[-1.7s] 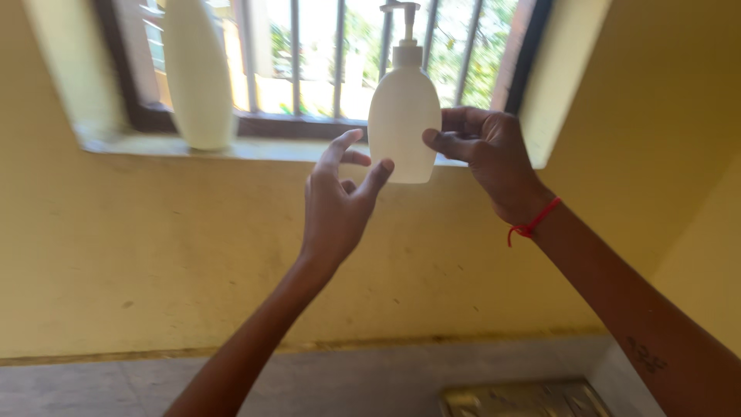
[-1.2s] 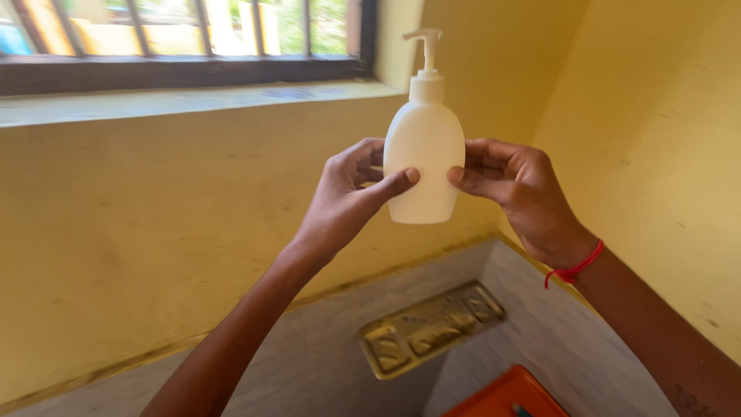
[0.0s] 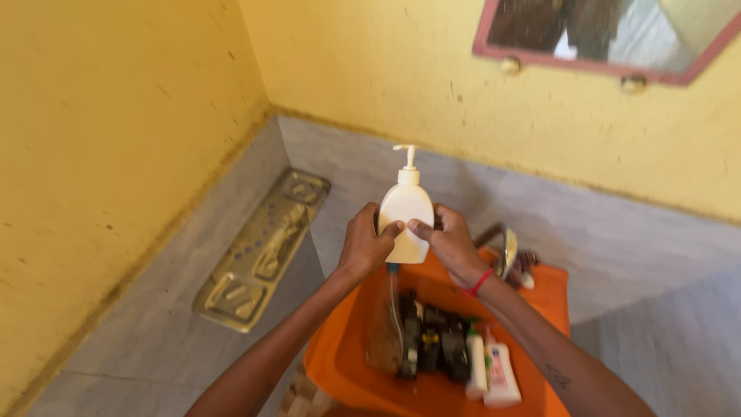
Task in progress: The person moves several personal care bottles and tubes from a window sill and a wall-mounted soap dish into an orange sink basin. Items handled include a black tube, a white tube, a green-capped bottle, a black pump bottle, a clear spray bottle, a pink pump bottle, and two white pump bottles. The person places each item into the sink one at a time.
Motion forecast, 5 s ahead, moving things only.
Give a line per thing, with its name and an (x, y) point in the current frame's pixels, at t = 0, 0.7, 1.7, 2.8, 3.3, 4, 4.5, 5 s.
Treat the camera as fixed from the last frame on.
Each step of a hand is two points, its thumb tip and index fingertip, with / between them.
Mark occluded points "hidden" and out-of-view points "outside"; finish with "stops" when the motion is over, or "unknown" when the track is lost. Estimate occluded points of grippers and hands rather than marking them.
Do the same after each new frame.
white oval pump bottle: (406, 218) (420, 319) (435, 373) (425, 367) stops
left hand: (400, 222)/(388, 216) (420, 321)/(415, 313) (418, 361)/(409, 353) (255, 298)/(254, 292) outside unknown
right hand: (410, 221)/(411, 213) (427, 322)/(425, 317) (445, 374)/(444, 377) (323, 276)/(330, 249) outside unknown

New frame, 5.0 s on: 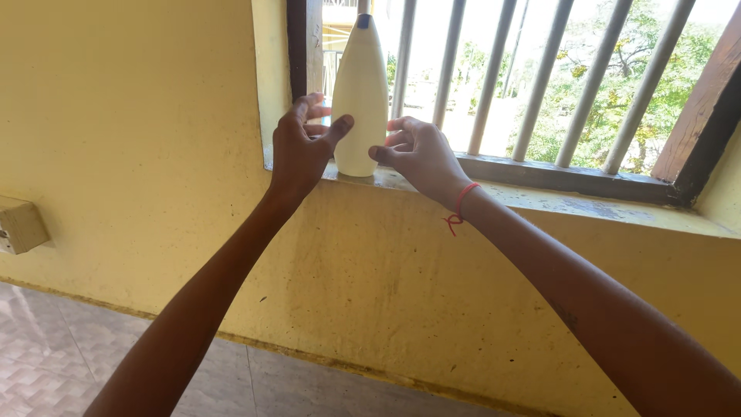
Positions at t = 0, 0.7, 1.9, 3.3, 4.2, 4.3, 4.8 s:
tall white bottle with blue cap: (359, 100) (404, 110) outside outside outside outside outside
left hand: (348, 117)/(319, 95) (399, 140)/(383, 120) outside outside outside outside outside
right hand: (370, 150)/(389, 127) (421, 153)/(423, 144) outside outside outside outside unknown

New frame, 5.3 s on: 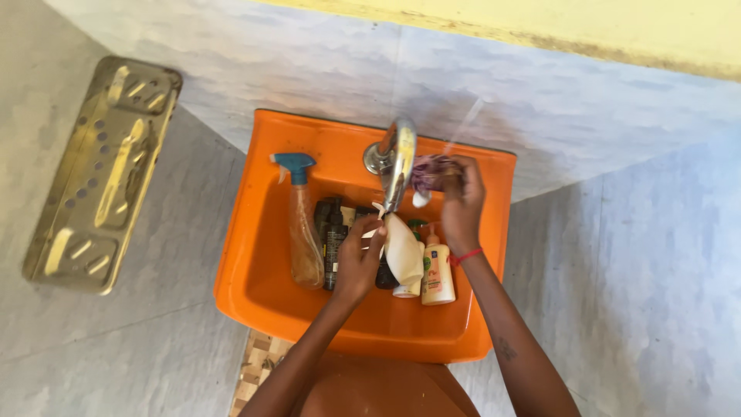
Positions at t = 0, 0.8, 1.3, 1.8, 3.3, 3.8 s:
maroon striped cloth: (434, 175) (465, 183) (368, 268) (164, 302) outside outside
loose white pump head with dip tube: (423, 195) (407, 221) (377, 240) (331, 270) hidden hidden
left hand: (384, 230)/(378, 218) (399, 209)/(408, 207) (357, 254)/(365, 243) (142, 302)/(135, 279) (17, 306)/(34, 307) (18, 304)/(29, 291)
right hand: (445, 170)/(441, 162) (505, 177)/(507, 170) (365, 249)/(366, 236) (188, 285)/(138, 268) (32, 180)/(22, 186) (5, 301)/outside

